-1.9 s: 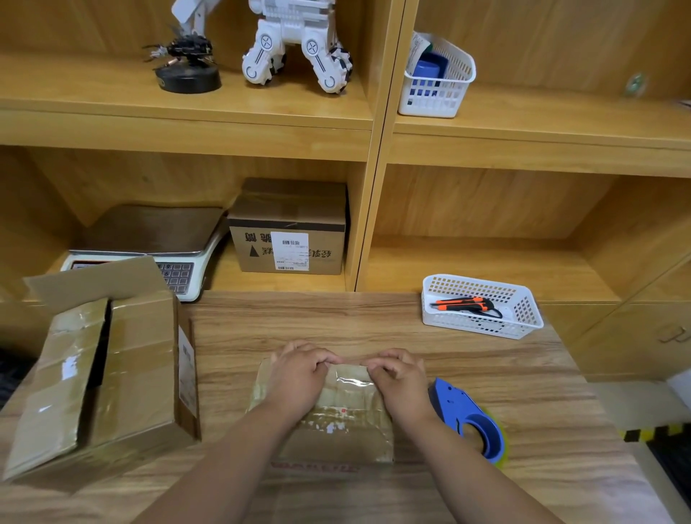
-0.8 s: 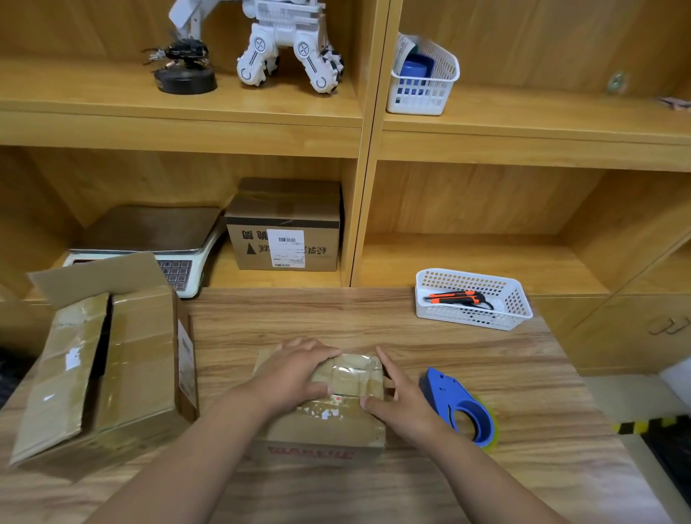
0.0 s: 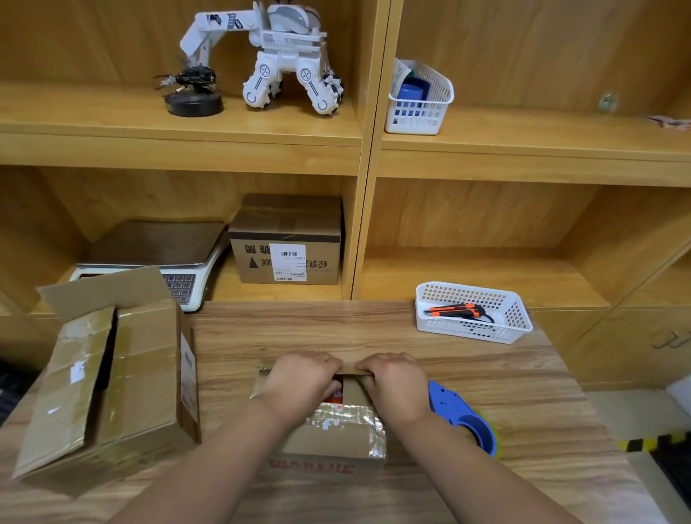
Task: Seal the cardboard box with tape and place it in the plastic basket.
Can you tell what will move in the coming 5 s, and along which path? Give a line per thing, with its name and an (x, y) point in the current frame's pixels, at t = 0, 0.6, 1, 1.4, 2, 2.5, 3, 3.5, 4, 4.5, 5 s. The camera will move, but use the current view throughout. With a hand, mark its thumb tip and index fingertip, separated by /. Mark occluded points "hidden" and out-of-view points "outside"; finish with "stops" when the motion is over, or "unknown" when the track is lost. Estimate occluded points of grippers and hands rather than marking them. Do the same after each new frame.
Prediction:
blue tape dispenser with tape roll: (464, 421) (464, 421) (464, 421) (464, 421) (447, 415) (450, 416) (435, 386) (400, 387) (393, 385) (383, 388) (373, 391)
left hand: (338, 386)/(336, 372) (306, 419)/(320, 393) (296, 422)/(316, 396) (341, 386)/(337, 375) (305, 378)/(294, 351) (287, 375)/(292, 358) (284, 376)/(294, 356) (282, 380)/(291, 359) (333, 367)/(351, 359) (318, 358)/(327, 362) (316, 380)/(318, 379)
right hand: (359, 396)/(355, 386) (377, 388)/(362, 385) (384, 369)/(362, 370) (387, 382)/(368, 371) (440, 425)/(452, 417) (455, 432)/(457, 429) (436, 344)/(433, 358) (405, 353)/(412, 365) (403, 349)/(415, 367) (393, 347)/(407, 365) (385, 347)/(401, 367)

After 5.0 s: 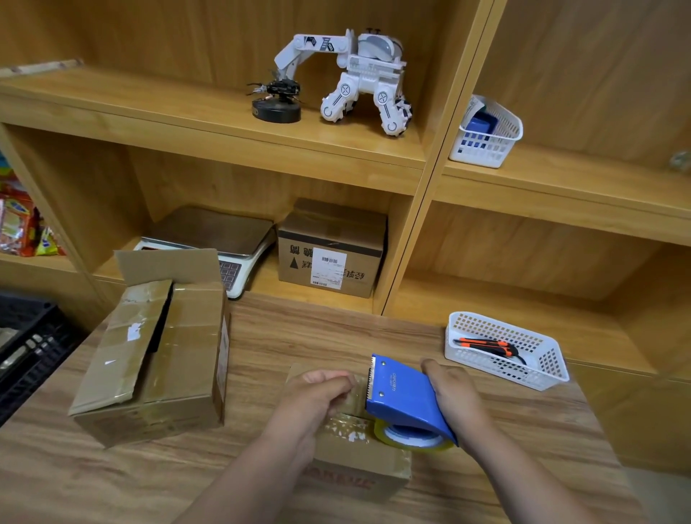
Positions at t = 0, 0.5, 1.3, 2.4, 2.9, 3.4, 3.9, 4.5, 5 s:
blue tape dispenser with tape roll: (408, 404) (391, 402) (376, 403) (363, 406) (360, 407) (361, 408) (375, 403) (492, 435) (504, 439)
left hand: (353, 382)/(355, 381) (332, 377)/(331, 383) (246, 380)/(244, 387) (275, 404)/(280, 415) (271, 403)/(253, 393) (288, 366)/(287, 383) (311, 367)/(320, 350) (308, 367)/(321, 351) (357, 397)/(334, 352)
right hand: (422, 364)/(437, 386) (407, 356)/(431, 383) (372, 354)/(402, 388) (358, 362)/(389, 389) (357, 363)/(391, 392) (357, 364)/(391, 392) (365, 360)/(402, 392) (476, 392)/(514, 430) (486, 400)/(528, 436)

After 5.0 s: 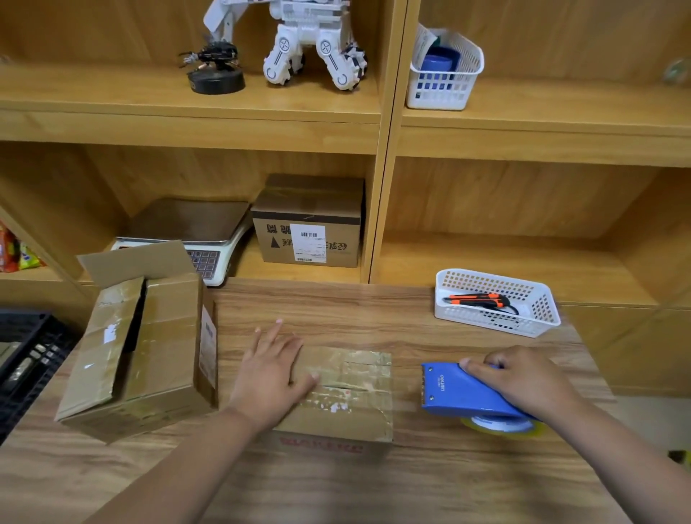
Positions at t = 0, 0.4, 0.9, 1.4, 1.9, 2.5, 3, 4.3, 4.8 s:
small cardboard box with red lettering: (329, 400) (336, 395) (338, 397) (338, 396) (327, 401) (304, 394) (260, 396) (263, 380) (280, 382)
blue tape dispenser with tape roll: (475, 395) (485, 390) (479, 400) (447, 408) (450, 404) (379, 355) (279, 342) (387, 355) (385, 369)
left hand: (327, 371)/(307, 328) (369, 438)/(359, 336) (371, 439)/(360, 336) (373, 440)/(365, 344) (397, 441)/(408, 341) (309, 400)/(319, 313) (239, 377)/(250, 319) (238, 394)/(244, 327) (255, 341)/(240, 330)
right hand: (460, 357)/(503, 388) (470, 352)/(513, 387) (462, 364)/(504, 394) (434, 375)/(470, 400) (440, 370)/(478, 398) (371, 316)/(407, 344) (272, 373)/(268, 292) (398, 370)/(371, 322) (394, 389)/(383, 330)

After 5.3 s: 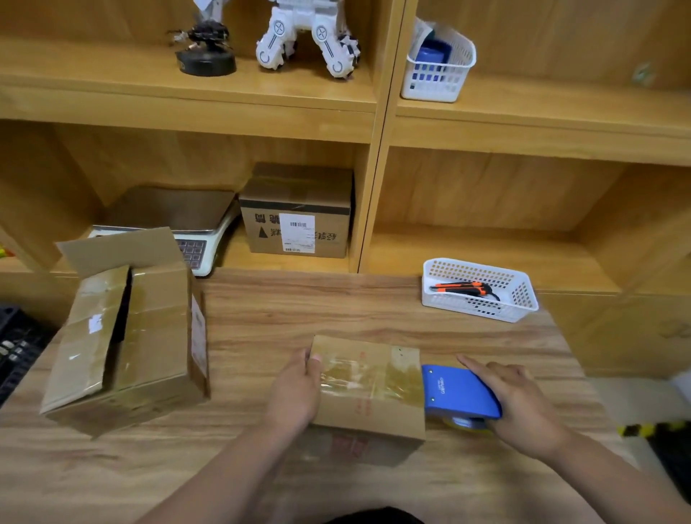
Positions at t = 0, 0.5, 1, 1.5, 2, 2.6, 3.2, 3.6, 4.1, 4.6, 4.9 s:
small cardboard box with red lettering: (362, 398) (301, 396) (286, 401) (299, 406) (300, 404) (304, 396) (308, 395) (311, 394) (311, 388) (300, 388) (300, 388)
blue tape dispenser with tape roll: (459, 395) (349, 365) (299, 357) (301, 358) (285, 360) (408, 370) (440, 392) (420, 397) (422, 396) (404, 384) (398, 373)
left hand: (313, 351)/(314, 344) (261, 347)/(242, 313) (268, 381)/(272, 318) (275, 383)/(271, 332) (262, 396)/(260, 334) (262, 395)/(266, 331) (266, 397)/(270, 331) (313, 376)/(288, 321) (351, 360)/(341, 321) (255, 334)/(250, 322) (245, 338)/(241, 337)
right hand: (476, 436)/(451, 360) (360, 393)/(348, 323) (306, 372)/(284, 311) (300, 376)/(282, 309) (280, 377)/(262, 318) (412, 394)/(384, 338) (441, 408)/(420, 357) (424, 417)/(406, 366) (431, 420)/(407, 367) (405, 410)/(392, 351) (401, 398)/(386, 340)

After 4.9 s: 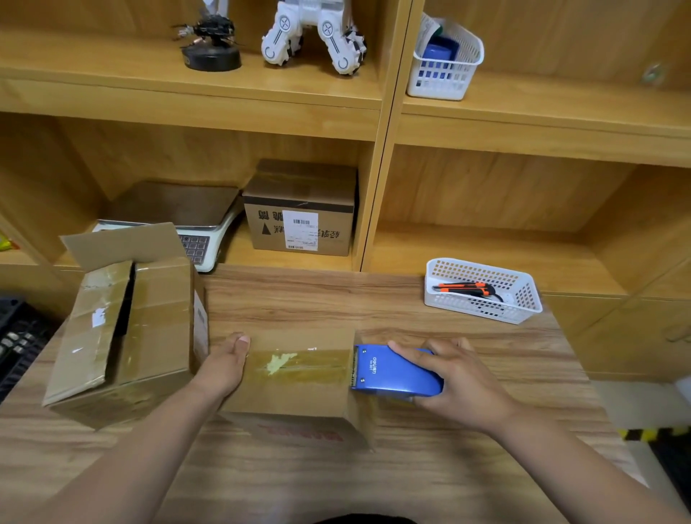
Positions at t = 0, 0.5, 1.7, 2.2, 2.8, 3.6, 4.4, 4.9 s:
small cardboard box with red lettering: (299, 386) (333, 394) (278, 395) (283, 393) (286, 395) (294, 391) stops
blue tape dispenser with tape roll: (397, 373) (388, 363) (355, 354) (427, 374) (409, 389) (433, 387) (409, 399) (424, 409)
left hand: (245, 334)/(241, 333) (326, 356)/(296, 303) (242, 399)/(248, 330) (244, 403)/(252, 331) (351, 351)/(356, 315) (372, 359)/(362, 365) (365, 359)/(367, 358) (365, 360)/(366, 360)
right hand: (400, 398)/(386, 340) (392, 381)/(374, 317) (350, 373)/(319, 312) (432, 398)/(402, 339) (413, 413)/(392, 350) (446, 408)/(421, 351) (404, 411)/(392, 368) (409, 410)/(415, 385)

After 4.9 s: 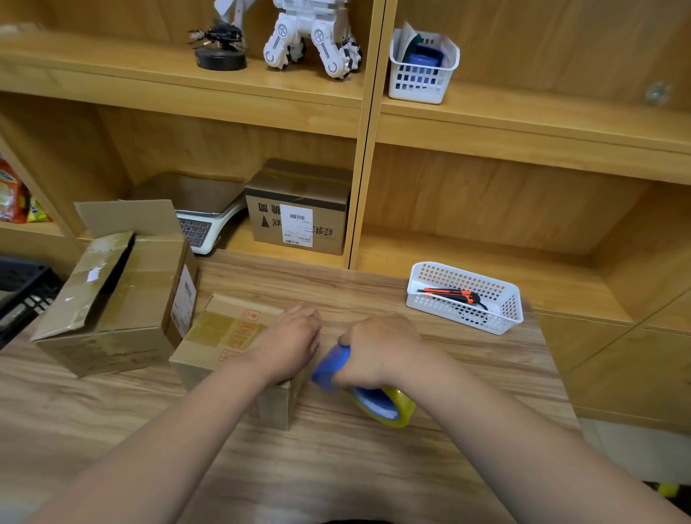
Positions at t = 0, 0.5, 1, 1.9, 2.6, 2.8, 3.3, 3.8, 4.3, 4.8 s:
small cardboard box with red lettering: (240, 355) (241, 355) (238, 351) (239, 349) (239, 348) (232, 343) (233, 347) (236, 349) (231, 353) (237, 360)
blue tape dispenser with tape roll: (362, 386) (404, 381) (406, 386) stops
left hand: (313, 333)/(316, 334) (315, 332)/(317, 339) (311, 335)/(312, 341) (236, 317)/(240, 286) (236, 326)/(243, 281) (232, 325)/(243, 282) (234, 321)/(245, 285) (230, 309)/(243, 285) (214, 308)/(216, 281) (243, 345)/(221, 283)
right hand: (337, 376)/(352, 358) (403, 386)/(390, 348) (317, 348)/(315, 353) (307, 365)/(303, 359) (318, 305)/(322, 300) (258, 346)/(284, 295) (248, 343)/(273, 305) (253, 320)/(271, 305) (240, 310)/(276, 300) (241, 338)/(282, 322)

